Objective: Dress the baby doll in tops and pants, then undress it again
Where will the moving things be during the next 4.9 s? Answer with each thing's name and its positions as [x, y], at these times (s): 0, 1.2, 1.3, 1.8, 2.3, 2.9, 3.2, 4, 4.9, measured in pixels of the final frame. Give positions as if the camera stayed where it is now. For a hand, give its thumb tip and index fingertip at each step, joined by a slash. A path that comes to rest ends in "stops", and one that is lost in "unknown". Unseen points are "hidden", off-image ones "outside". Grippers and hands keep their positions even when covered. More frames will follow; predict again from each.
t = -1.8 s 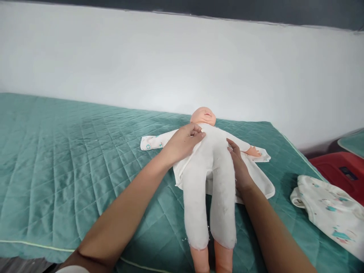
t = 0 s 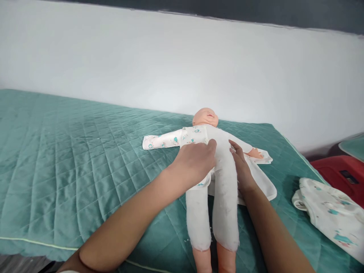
baby doll: [218, 154] [220, 154] [219, 155] [221, 161] [207, 141] [216, 175] [217, 173] [207, 143] [221, 169]
white printed baby top: [193, 138] [198, 158] [197, 157] [199, 167] [213, 172] [230, 177] [228, 172] hidden [230, 163]
left hand: [213, 156]/[210, 153] [210, 128]/[206, 127] [207, 127]/[208, 127] [233, 129]/[233, 129] [249, 150]/[249, 150] [244, 142]/[246, 138] [243, 144]/[245, 139] [243, 152]/[236, 153] [240, 152]/[232, 140]

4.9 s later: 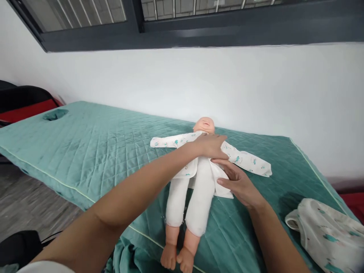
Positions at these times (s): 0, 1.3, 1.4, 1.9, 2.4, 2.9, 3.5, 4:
white printed baby top: [217, 165] [209, 157] [205, 157] [205, 157] [205, 157] [203, 158] [200, 159] [204, 158]
left hand: [225, 156]/[223, 146] [195, 133]/[200, 124] [187, 139]/[190, 131] [171, 183]/[173, 175] [177, 176]/[178, 178] [170, 177]/[171, 181] [166, 173]/[169, 182] [179, 148]/[185, 151]
right hand: [216, 177]/[212, 160] [227, 174]/[222, 164] [232, 168]/[230, 159] [218, 180]/[221, 165] [219, 193]/[221, 188] [221, 192]/[218, 186] [219, 195]/[216, 195] [222, 157]/[217, 156]

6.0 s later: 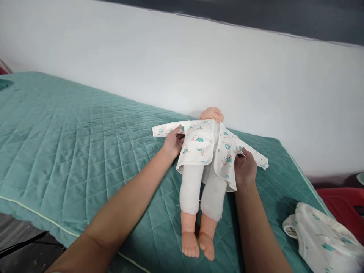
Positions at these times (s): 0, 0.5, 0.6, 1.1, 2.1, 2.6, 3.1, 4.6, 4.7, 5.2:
white printed baby top: [213, 146] [212, 145] [212, 146] [212, 145] [214, 144] [209, 139] [209, 140] [241, 162] stops
white printed baby pants: [327, 239] [327, 239] [327, 239] [327, 239] [327, 239] [327, 239] [327, 239] [327, 239] [335, 247] [273, 217]
right hand: [241, 148]/[238, 143] [258, 153]/[255, 148] [261, 155]/[258, 149] [273, 161]/[285, 157] [215, 153]/[219, 136] [216, 131]/[216, 127] [219, 130]/[214, 123] [272, 201]/[276, 201] [298, 236]/[306, 228] [292, 239]/[291, 232]

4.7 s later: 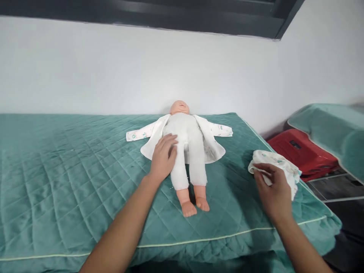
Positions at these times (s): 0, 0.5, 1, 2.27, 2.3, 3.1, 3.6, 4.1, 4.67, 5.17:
white printed baby pants: [279, 168] [243, 170] [166, 176] hidden hidden hidden hidden [189, 227] [193, 187] [200, 200]
left hand: [174, 147]/[179, 143] [189, 177]/[192, 160] [113, 130]/[119, 142] unknown
right hand: [252, 168]/[256, 162] [241, 167]/[242, 165] [194, 187]/[178, 149] unknown

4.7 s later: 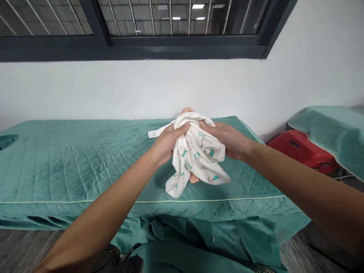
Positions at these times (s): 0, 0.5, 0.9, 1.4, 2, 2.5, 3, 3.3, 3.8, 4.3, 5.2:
baby doll: [188, 111] [188, 111] [188, 111] [188, 111] [188, 111] [188, 111] [196, 135] [195, 132] [190, 132] stops
white printed baby pants: [195, 153] [199, 162] [191, 157] [193, 175] [194, 190] [193, 173] [199, 170] [200, 165] [194, 154] [190, 151] [188, 151]
left hand: [194, 123]/[195, 125] [202, 150]/[204, 142] [195, 134]/[200, 133] [199, 159]/[203, 158] [199, 174]/[206, 177] [199, 159]/[199, 156] [211, 156]/[211, 153] [208, 153]/[209, 147] [197, 139]/[196, 136] [195, 134]/[194, 135] [191, 136]/[192, 136]
right hand: [199, 127]/[195, 133] [204, 119]/[198, 130] [195, 137]/[190, 138] [204, 167]/[201, 162] [208, 173]/[208, 167] [211, 161]/[209, 158] [214, 156]/[209, 156] [214, 153]/[208, 152] [210, 144]/[209, 140] [193, 133]/[195, 136] [195, 143]/[193, 140]

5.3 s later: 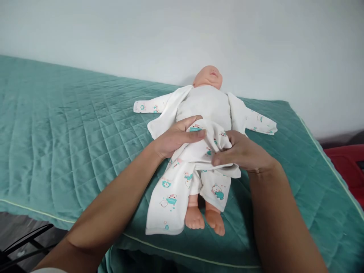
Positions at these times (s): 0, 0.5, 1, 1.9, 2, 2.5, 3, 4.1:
white printed baby pants: [192, 165] [196, 170] [194, 161] [216, 219] [213, 220] [200, 213] [194, 204] [192, 170]
left hand: [209, 131]/[207, 130] [211, 162]/[207, 155] [209, 128]/[208, 129] [201, 241]/[200, 220] [193, 245]/[191, 224] [176, 222]/[174, 219] [168, 187]/[167, 184] [170, 138]/[175, 134]
right hand: [207, 164]/[205, 153] [215, 128]/[203, 126] [203, 160]/[194, 143] [207, 176]/[198, 180] [205, 177]/[197, 183] [200, 178]/[205, 182] [192, 189]/[189, 179] [199, 158]/[194, 154]

